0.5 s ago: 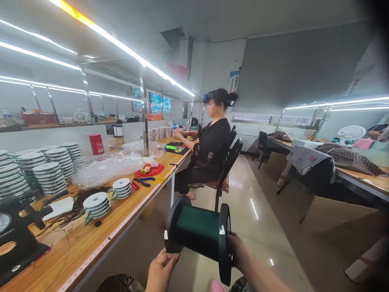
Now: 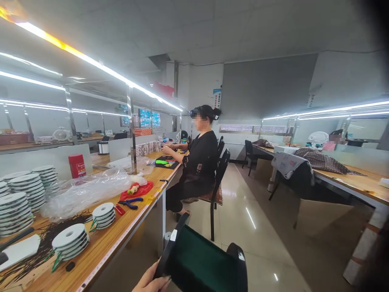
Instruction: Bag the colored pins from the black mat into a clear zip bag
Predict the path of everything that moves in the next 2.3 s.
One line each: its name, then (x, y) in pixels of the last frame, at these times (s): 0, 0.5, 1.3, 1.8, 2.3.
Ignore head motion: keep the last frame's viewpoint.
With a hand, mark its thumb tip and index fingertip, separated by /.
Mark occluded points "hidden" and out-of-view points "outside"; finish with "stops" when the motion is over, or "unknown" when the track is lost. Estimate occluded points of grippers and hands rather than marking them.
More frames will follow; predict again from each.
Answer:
large black spool of green line: (190, 265) (189, 270) (154, 272) outside outside

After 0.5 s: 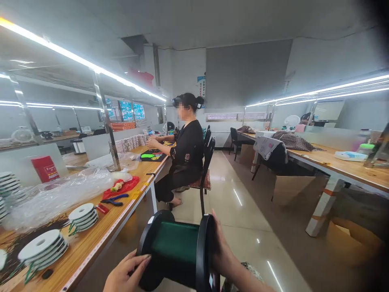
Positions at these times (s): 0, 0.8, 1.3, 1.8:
large black spool of green line: (177, 251) (140, 260) outside outside
right hand: (204, 241)/(213, 212) (168, 211)/(157, 190) outside outside

